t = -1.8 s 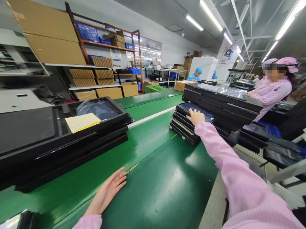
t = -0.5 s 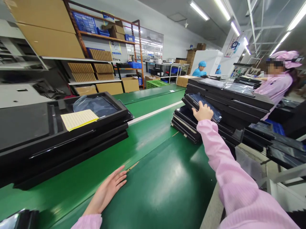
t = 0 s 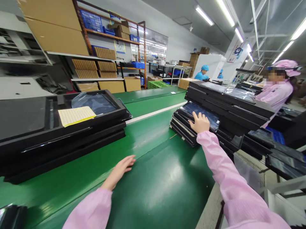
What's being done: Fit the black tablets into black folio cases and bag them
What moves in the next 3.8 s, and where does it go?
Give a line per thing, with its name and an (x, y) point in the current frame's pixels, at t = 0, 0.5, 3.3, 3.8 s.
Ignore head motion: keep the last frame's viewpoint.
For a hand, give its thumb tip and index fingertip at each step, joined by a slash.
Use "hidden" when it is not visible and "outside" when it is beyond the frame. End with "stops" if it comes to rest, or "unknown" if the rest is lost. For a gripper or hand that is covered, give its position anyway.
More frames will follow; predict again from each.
black tablet with bluish film: (200, 116) (200, 115) (194, 111) (195, 114)
left hand: (134, 159)/(136, 158) (176, 106)/(180, 106) (168, 106)/(175, 111) (167, 107)/(175, 110)
right hand: (190, 120)/(193, 113) (190, 117)/(193, 111) (211, 117)/(214, 118) (210, 125)/(213, 127)

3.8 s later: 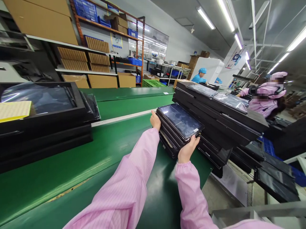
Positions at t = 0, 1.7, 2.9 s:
black tablet with bluish film: (180, 120) (180, 120) (181, 127)
left hand: (150, 110)/(159, 113) (155, 118)/(160, 121) (152, 125)/(158, 125)
right hand: (194, 136)/(199, 138) (190, 145)/(192, 142) (187, 157)/(191, 152)

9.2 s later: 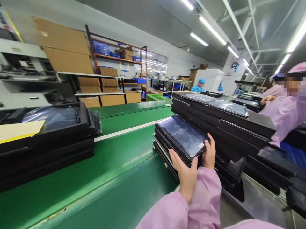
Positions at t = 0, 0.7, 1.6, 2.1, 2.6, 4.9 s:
stack of black tablets with foam pads: (178, 146) (177, 147) (177, 146) (174, 146) (166, 151) (178, 146)
black tablet with bluish film: (183, 134) (184, 134) (183, 135) (180, 135) (170, 142) (177, 131)
left hand: (192, 159)/(170, 149) (198, 156)/(179, 145) (199, 164)/(182, 147) (167, 155)/(163, 154) unknown
right hand: (206, 140)/(206, 133) (208, 137)/(206, 131) (209, 138)/(206, 135) (199, 144)/(198, 143) (173, 179)/(174, 169) (175, 161)/(178, 156)

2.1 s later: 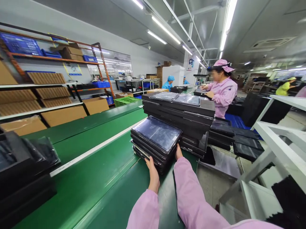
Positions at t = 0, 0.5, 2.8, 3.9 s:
stack of black tablets with foam pads: (154, 145) (148, 152) (159, 146) (159, 146)
black tablet with bluish film: (157, 133) (149, 142) (154, 131) hidden
right hand: (174, 136)/(174, 135) (158, 174)/(158, 165) (157, 158)/(160, 153) unknown

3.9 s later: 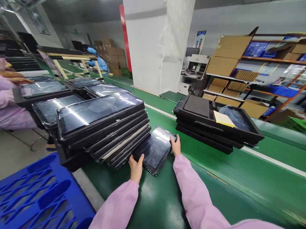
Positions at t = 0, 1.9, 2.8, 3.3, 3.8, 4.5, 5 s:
black tablet: (153, 155) (174, 183) (174, 181) stops
black tablet: (154, 148) (213, 213) stops
clear protective film: hidden (173, 186) (174, 180) hidden hidden (173, 178) (167, 171)
clear protective film: (154, 148) (213, 211) (213, 214) stops
left hand: (141, 154)/(134, 151) (155, 192)/(155, 178) (148, 200)/(157, 180) (142, 202)/(153, 182) (145, 194)/(154, 181) (158, 179)/(160, 172) (158, 178)/(160, 172)
right hand: (170, 135)/(172, 133) (223, 206)/(228, 202) (184, 186)/(180, 190) unknown

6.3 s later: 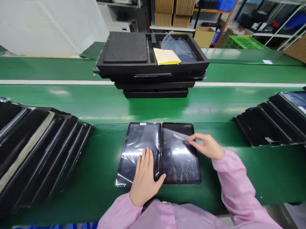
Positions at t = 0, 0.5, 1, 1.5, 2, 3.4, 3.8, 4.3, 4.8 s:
black tablet: (140, 153) (140, 153) (140, 153) (140, 153) (142, 153) (138, 164) (140, 142) (162, 138) (158, 140)
black tablet: (181, 153) (181, 153) (181, 153) (181, 153) (179, 153) (146, 157) (145, 137) (163, 142) (165, 136)
clear protective film: (139, 153) (139, 153) (139, 153) (139, 153) (142, 152) (140, 161) hidden hidden hidden
clear protective film: (178, 151) (190, 165) (162, 153) (176, 153) (177, 152) (148, 154) (147, 132) (164, 139) hidden
left hand: (160, 170)/(152, 150) (161, 171)/(152, 150) (160, 167)/(150, 148) (159, 167)/(149, 148) (133, 156)/(123, 150) (129, 152)/(133, 154) (133, 148)/(133, 139) (140, 137)/(139, 133) (142, 81)/(152, 104)
right hand: (189, 140)/(189, 143) (221, 146)/(224, 151) (165, 120)/(160, 114) (197, 128)/(196, 127) (192, 158)/(193, 152) (154, 157)/(154, 152) (161, 138)/(173, 142) (168, 141)/(172, 138) (146, 158)/(156, 126)

